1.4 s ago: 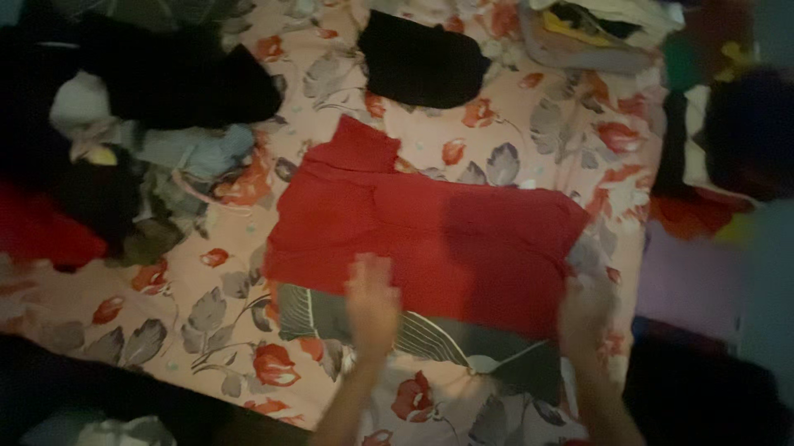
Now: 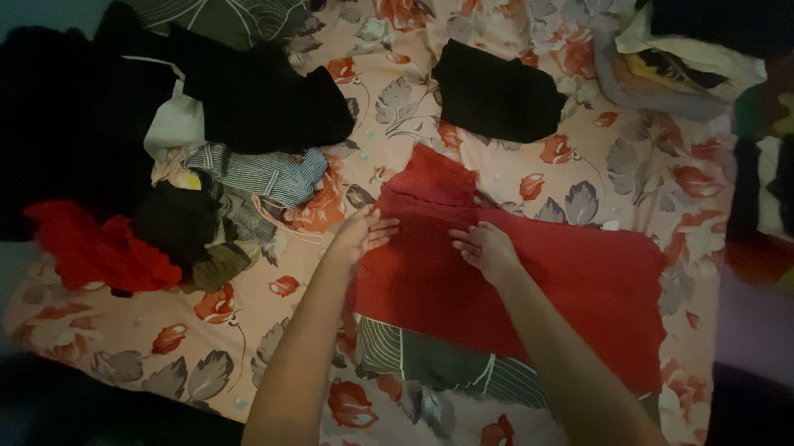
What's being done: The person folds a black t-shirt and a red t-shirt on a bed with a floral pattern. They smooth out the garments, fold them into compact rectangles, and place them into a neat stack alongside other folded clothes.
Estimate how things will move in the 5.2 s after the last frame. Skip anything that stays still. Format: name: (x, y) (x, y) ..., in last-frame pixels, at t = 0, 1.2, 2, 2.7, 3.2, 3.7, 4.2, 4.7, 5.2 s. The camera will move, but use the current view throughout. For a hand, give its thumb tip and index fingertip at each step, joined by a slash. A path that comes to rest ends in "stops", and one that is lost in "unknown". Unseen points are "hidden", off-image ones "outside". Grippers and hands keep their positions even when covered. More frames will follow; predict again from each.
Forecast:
red t-shirt: (502, 282) (520, 288) (505, 277) (511, 295) (492, 287) (499, 289) (499, 295) (500, 286) (495, 299)
left hand: (375, 212)/(374, 204) (372, 278)/(374, 260) (359, 287)/(355, 281) (333, 324)/(324, 304) (357, 317)/(339, 304) (367, 216)/(370, 218) (397, 180)/(402, 184) (390, 184)/(400, 188) (389, 268)/(395, 297)
right hand: (470, 232)/(472, 227) (460, 298)/(472, 274) (616, 365)/(618, 370) (679, 397)/(684, 389) (609, 371)/(619, 369) (664, 290)/(682, 289) (537, 236)/(529, 236) (487, 245)/(490, 237) (472, 227)/(473, 229)

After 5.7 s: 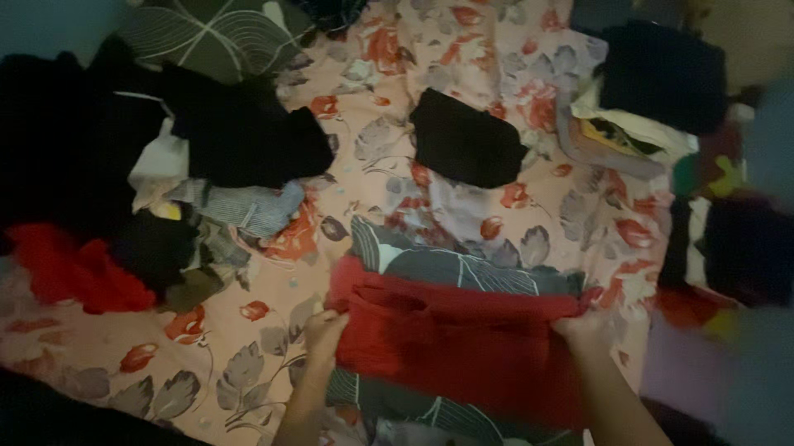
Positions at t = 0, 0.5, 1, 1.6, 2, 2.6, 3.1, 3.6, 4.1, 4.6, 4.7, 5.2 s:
red t-shirt: (457, 347) (453, 337) (452, 346) (452, 359) (457, 355) (461, 355) (470, 356) (476, 345) (466, 351) (466, 333) stops
left hand: (344, 317)/(342, 325) (317, 312)/(315, 319) (337, 317)/(333, 305) (346, 278)/(337, 283) (322, 259)/(322, 260) (319, 268)/(324, 268) (340, 269)/(350, 256) (336, 286)/(335, 279) (336, 278)/(337, 264) (345, 303)/(335, 305) (341, 318)/(327, 321) (322, 361)/(328, 364)
right hand: (559, 296)/(566, 294) (626, 307)/(624, 303) (623, 396)/(616, 399) (611, 351)/(596, 354) (642, 341)/(633, 336) (646, 348)/(631, 344) (613, 346)/(617, 350) (418, 338)/(426, 299) (380, 385)/(370, 379) (467, 344)/(465, 334) (468, 341)/(468, 336) (472, 345)/(470, 342)

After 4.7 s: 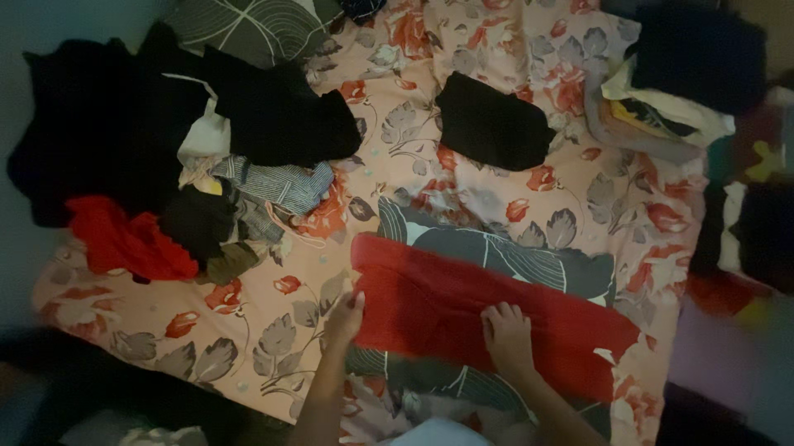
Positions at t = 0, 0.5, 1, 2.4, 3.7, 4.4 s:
red t-shirt: (486, 317) (490, 316) (481, 319) (489, 344) (470, 347) (482, 329)
left hand: (363, 297)/(350, 300) (344, 337)/(350, 340) (442, 280)/(452, 273) (363, 242)/(360, 246) (328, 259)/(333, 260) (343, 305)/(349, 273)
right hand: (486, 320)/(486, 315) (490, 325)/(488, 321) (621, 321)/(616, 322) (666, 346)/(646, 345) (671, 333)/(649, 332) (676, 310)/(672, 308)

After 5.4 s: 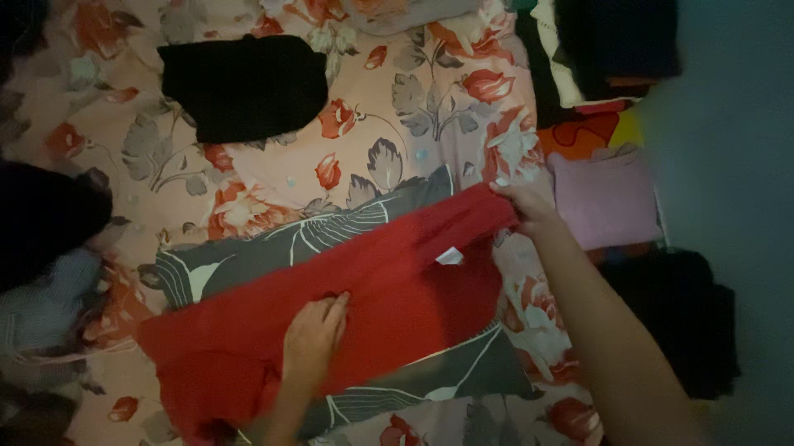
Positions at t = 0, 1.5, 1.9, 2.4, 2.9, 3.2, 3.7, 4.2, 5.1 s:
red t-shirt: (341, 316) (318, 320) (318, 320) (318, 320) (317, 303) (312, 307) (293, 318) (300, 308) (317, 305)
left hand: (345, 319)/(345, 297) (369, 295)/(349, 254) (333, 318)/(298, 283) (303, 325)/(285, 299) (194, 420)/(208, 415) (169, 420)/(185, 413) (189, 423)/(189, 400) (154, 354)/(170, 341) (169, 343)/(183, 338)
right hand: (493, 184)/(484, 188) (472, 204)/(482, 190) (374, 271)/(372, 234) (377, 234)/(384, 204) (280, 318)/(267, 286) (228, 413)/(211, 396) (232, 378)/(231, 375) (234, 322)/(254, 301) (245, 309)/(252, 285)

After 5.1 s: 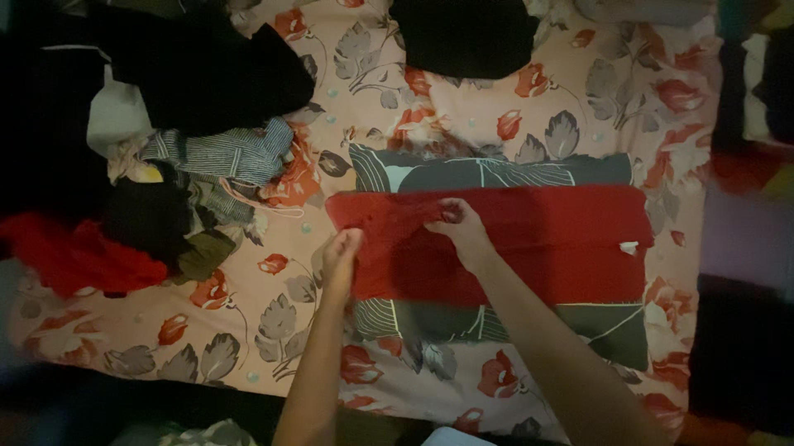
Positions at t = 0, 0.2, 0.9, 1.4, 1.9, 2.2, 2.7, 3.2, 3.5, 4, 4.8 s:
left hand: (354, 231)/(357, 232) (349, 218)/(349, 222) (350, 239)/(347, 236) (340, 230)/(341, 245) (339, 208)/(338, 207) (344, 244)/(347, 258) (339, 254)/(339, 263) (322, 193)/(325, 190) (326, 197)/(332, 195) (341, 202)/(343, 213) (400, 241)/(391, 212)
right hand: (431, 226)/(439, 207) (432, 218)/(437, 203) (443, 217)/(450, 220) (442, 217)/(450, 222) (445, 216)/(450, 222) (446, 239)/(455, 242) (447, 245)/(455, 248) (427, 211)/(439, 210) (429, 211)/(441, 212) (433, 211)/(446, 213) (418, 241)/(427, 206)

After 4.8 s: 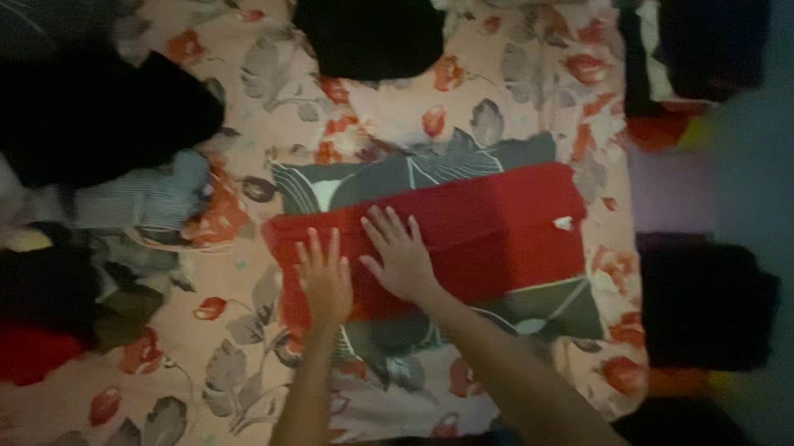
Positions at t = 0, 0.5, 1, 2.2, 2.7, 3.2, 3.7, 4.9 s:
red t-shirt: (428, 248) (428, 248) (468, 243) (405, 256) (449, 267) (448, 263) (461, 264) (459, 260)
left hand: (347, 261)/(332, 233) (433, 270)/(417, 231) (579, 257)/(547, 205) (457, 220)/(434, 213) (526, 242)/(508, 233) (538, 287)/(527, 242) (560, 288)/(552, 242) (594, 252)/(569, 252)
right hand: (364, 258)/(366, 220) (574, 238)/(572, 241) (630, 228)/(623, 205) (531, 195)/(531, 200) (603, 243)/(594, 249) (586, 273)/(583, 254) (601, 262)/(614, 240) (618, 253)/(588, 256)

